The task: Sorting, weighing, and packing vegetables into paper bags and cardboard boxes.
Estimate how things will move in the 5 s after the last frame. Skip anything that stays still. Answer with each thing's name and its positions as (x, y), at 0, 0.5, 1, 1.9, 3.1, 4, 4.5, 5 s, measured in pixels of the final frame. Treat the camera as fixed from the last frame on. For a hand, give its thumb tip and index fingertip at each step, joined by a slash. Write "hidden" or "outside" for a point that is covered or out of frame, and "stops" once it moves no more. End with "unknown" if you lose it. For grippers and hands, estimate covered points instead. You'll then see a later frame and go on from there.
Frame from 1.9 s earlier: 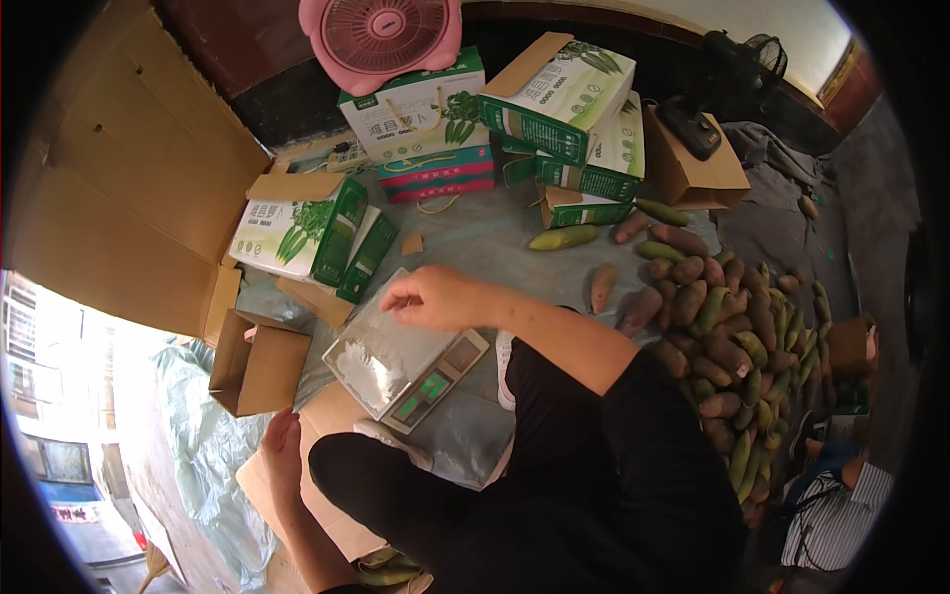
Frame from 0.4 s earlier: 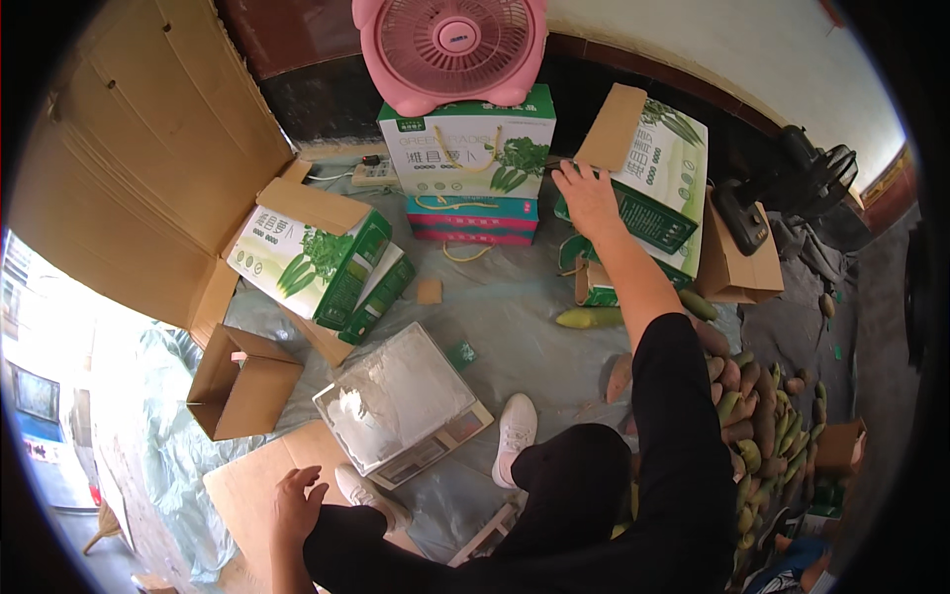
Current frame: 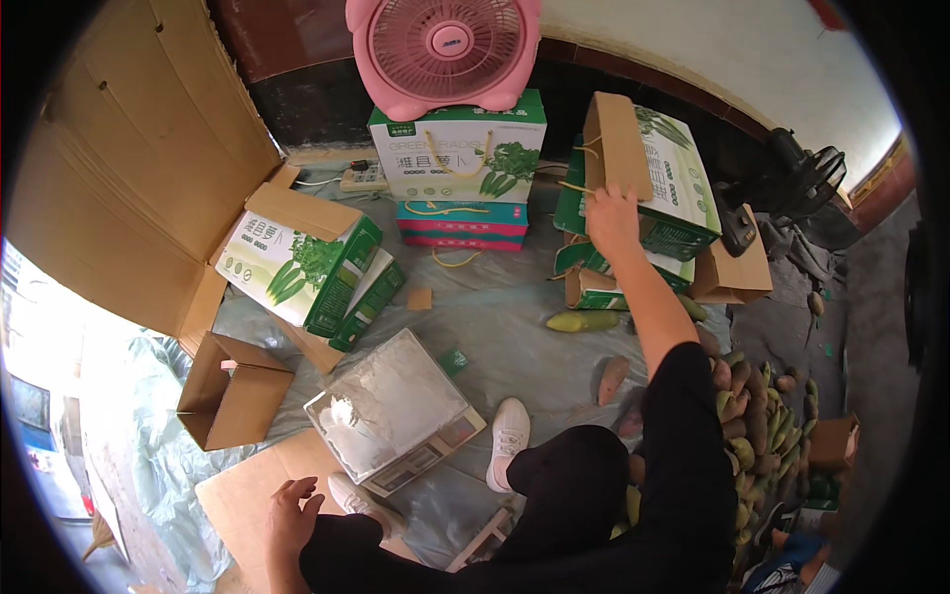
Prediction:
green and white carton with yellow rope handles: (647, 178) (649, 193) (669, 195) (311, 555) (407, 475) (418, 546) (387, 529) (364, 525)
green radish: hidden hidden hidden hidden (656, 494) (633, 502) (630, 503) (630, 466)
left hand: (320, 500)/(314, 483) (321, 502)/(313, 487) (320, 508)/(311, 493) (300, 525)/(273, 498) (294, 502)/(295, 487) (388, 478)/(398, 447) (351, 488)/(319, 459) (352, 490)/(345, 488)
right hand: (594, 215)/(596, 208) (663, 252)/(667, 224) (757, 228)/(756, 208) (416, 353)/(400, 345) (616, 495)/(616, 496) (634, 535)/(652, 519) (626, 533)/(645, 521) (629, 498)/(637, 485)

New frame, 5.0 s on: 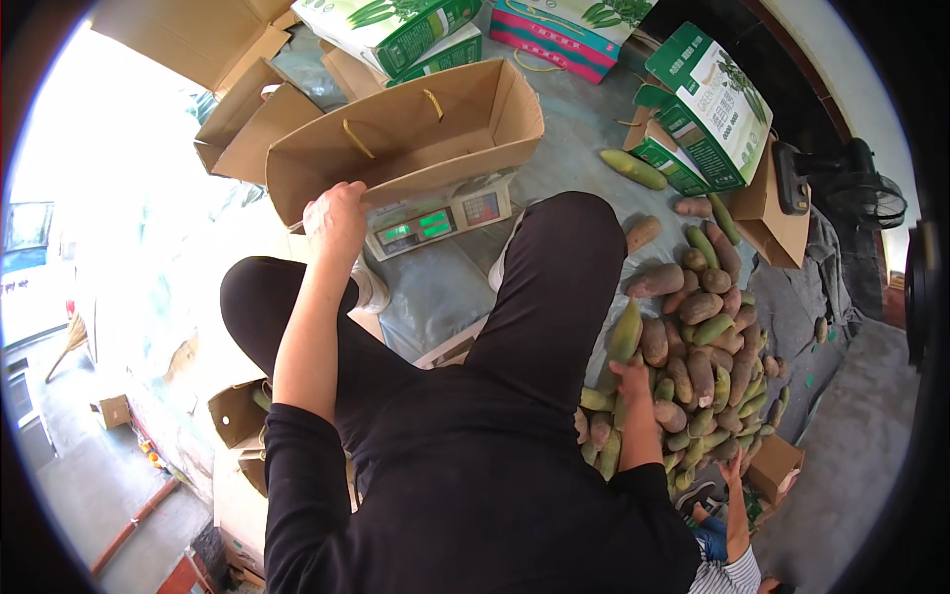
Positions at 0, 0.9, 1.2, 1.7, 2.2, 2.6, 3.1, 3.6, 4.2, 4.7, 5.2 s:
green radish: (625, 334) (384, 161) hidden hidden hidden hidden hidden hidden hidden hidden hidden
short reddish-brown radish: (655, 342) (655, 342) (655, 342) (655, 342) (632, 338) (614, 331) (599, 316) (635, 212) (439, 129) (468, 142) (468, 142)
left hand: (364, 205)/(358, 200) (358, 210)/(355, 201) (358, 209)/(351, 196) (357, 204)/(350, 191) (356, 203)/(346, 181) (339, 203)/(330, 187) (361, 206)/(354, 193) (365, 213)/(361, 203) (370, 209)/(367, 202) (363, 205)/(355, 191) (355, 199)/(346, 182)
right hand: (614, 364)/(625, 358) (427, 141)/(425, 136) (432, 153)/(428, 144) (639, 208)/(643, 193) (615, 357)/(626, 355) (608, 338)/(628, 340) (579, 327)/(595, 330) (625, 237)/(642, 215) (477, 138)/(463, 114) (502, 127)/(496, 94) (614, 349)/(618, 340)

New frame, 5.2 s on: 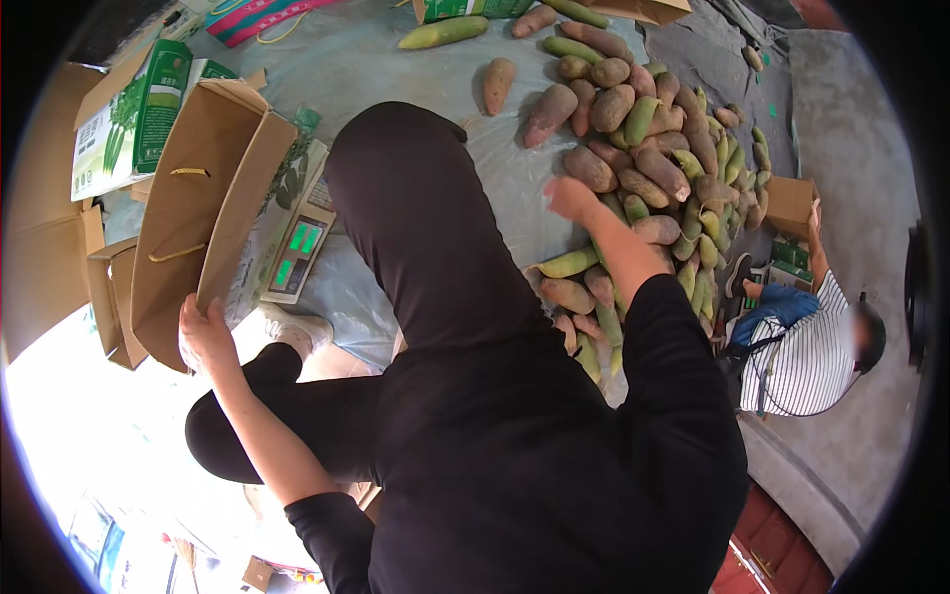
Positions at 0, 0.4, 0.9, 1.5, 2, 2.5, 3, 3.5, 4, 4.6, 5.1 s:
long tapered green radish: hidden (602, 230) (587, 226) (558, 221) (447, 40) (184, 191) (190, 300) hidden hidden hidden (211, 251)
right hand: (551, 206)/(549, 195) (606, 270)/(612, 265) (579, 270)/(597, 264) (563, 247)/(560, 251) (524, 97)/(510, 82) (191, 157)/(181, 137) (200, 290)/(192, 284) (183, 172)/(171, 165) (547, 214)/(545, 212) (546, 277)/(539, 265) (549, 278)/(546, 269)

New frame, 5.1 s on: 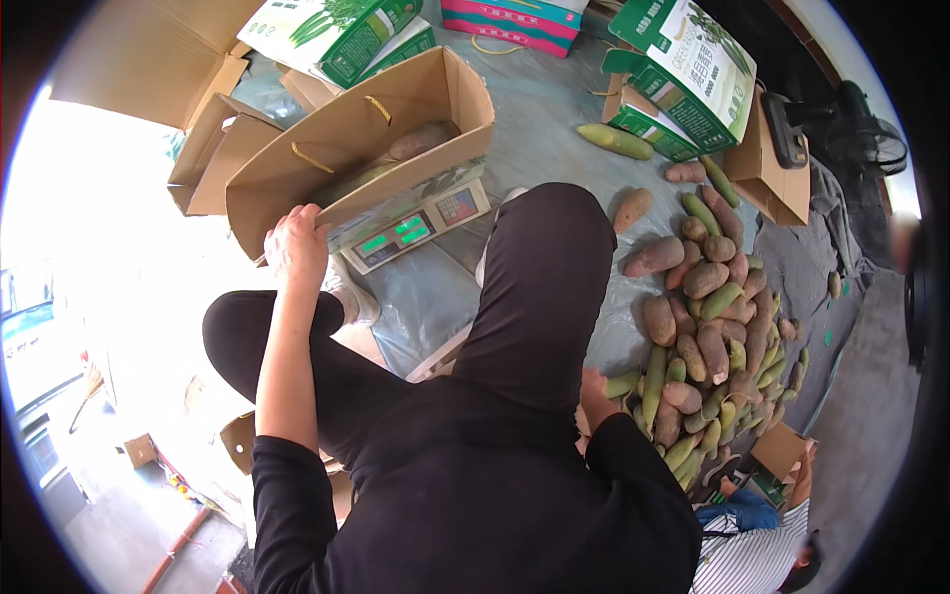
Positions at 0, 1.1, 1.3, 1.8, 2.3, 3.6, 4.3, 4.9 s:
plump yellow-green radish: (619, 385) (531, 75) (367, 123) (385, 159) stops
left hand: (324, 228)/(318, 218) (333, 223)/(329, 218) (331, 224)/(327, 220) (324, 227)/(317, 217) (321, 219)/(309, 204) (317, 219)/(306, 201) (321, 222)/(312, 208) (326, 228)/(322, 218)
right hand: (577, 390)/(579, 381) (683, 60)/(647, 68) (413, 46)/(403, 73) (444, 84)/(438, 72) (648, 328)/(646, 326) (615, 408)/(619, 408) (617, 409)/(615, 410) (636, 404)/(638, 409)

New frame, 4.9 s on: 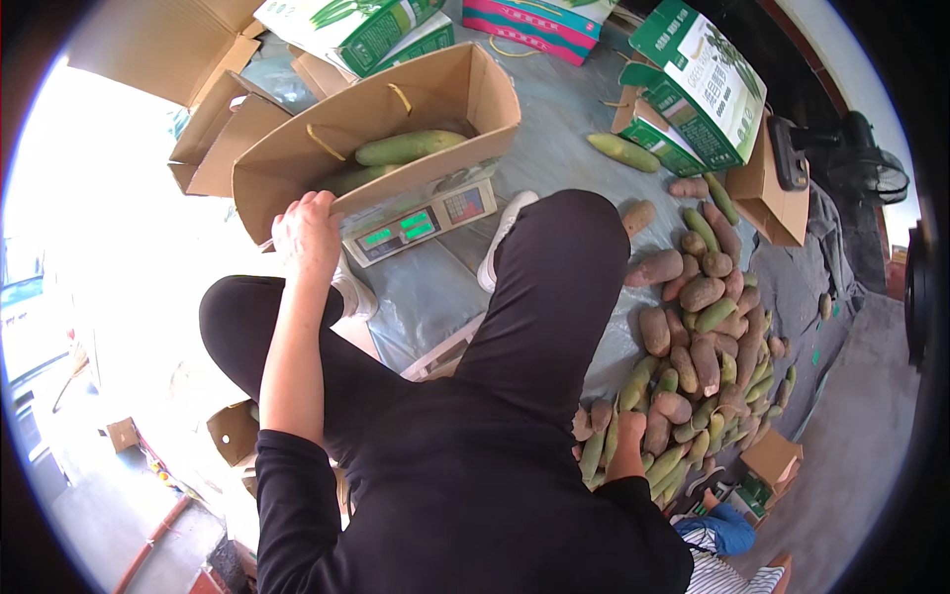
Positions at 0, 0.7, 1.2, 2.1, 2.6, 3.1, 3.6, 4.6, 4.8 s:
long curved green radish: (637, 383) (658, 178) (358, 162) hidden hidden hidden (353, 179) hidden hidden
small reddish-brown radish: (601, 414) (601, 414) (601, 414) (601, 414) (603, 413) (594, 415) (597, 383) (359, 161) (359, 161)
left hand: (337, 215)/(333, 205) (346, 210)/(341, 204) (347, 213)/(341, 206) (327, 203)/(317, 186) (322, 200)/(310, 182) (337, 204)/(324, 184) (335, 216)/(330, 204) stops
right hand: (626, 413)/(628, 418) (724, 230)/(727, 239) (395, 111)/(397, 109) (602, 369)/(602, 368) (584, 408)/(597, 409) (594, 419)/(601, 426) (599, 386)/(602, 387) (423, 96)/(427, 81) (576, 141)/(568, 129)

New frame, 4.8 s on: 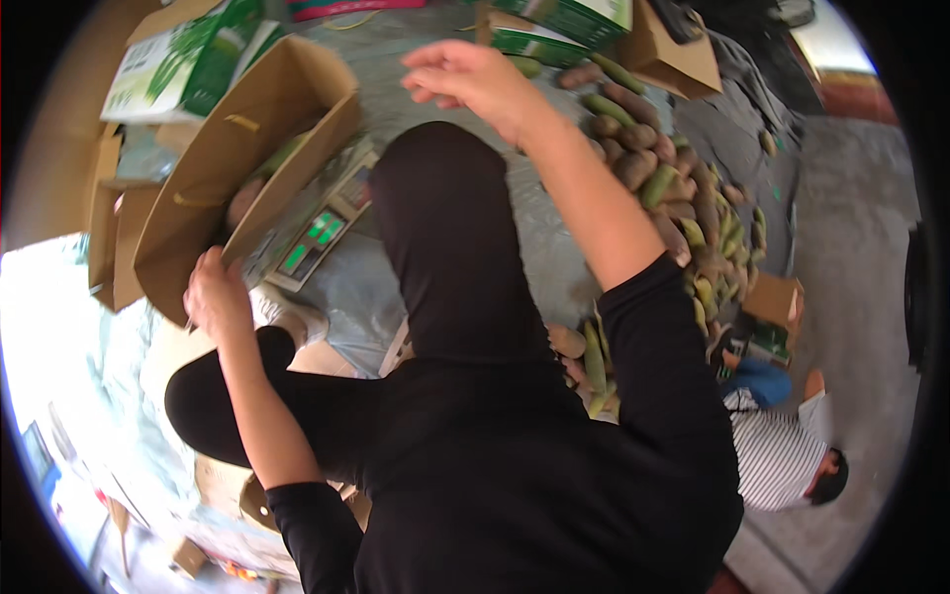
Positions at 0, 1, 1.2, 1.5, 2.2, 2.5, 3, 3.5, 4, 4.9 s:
green and white carton with yellow rope handles: (249, 178) (245, 181) (249, 179) (249, 179) (244, 183) (242, 183) (244, 182) (243, 180) (265, 162) (249, 179)
large pinkish-brown radish: hidden (652, 295) (650, 294) (648, 295) (612, 149) (463, 33) (259, 134) (261, 151) stops
left hand: (236, 263)/(222, 254) (229, 262)/(211, 248) (230, 262)/(217, 252) (233, 267)/(222, 261) (243, 259)/(235, 255) (242, 259)/(236, 257) (241, 260)/(235, 254) (243, 255)/(232, 252) (244, 253)/(218, 234) (235, 270)/(207, 251)
right hand: (420, 80)/(412, 72) (641, 284)/(631, 292) (648, 285)/(638, 288) (647, 284)/(636, 288) (629, 175)/(610, 169) (534, 81)/(481, 79) (254, 164)/(253, 175) (554, 71)/(541, 57) (547, 276)/(542, 277) (533, 316)/(530, 318)

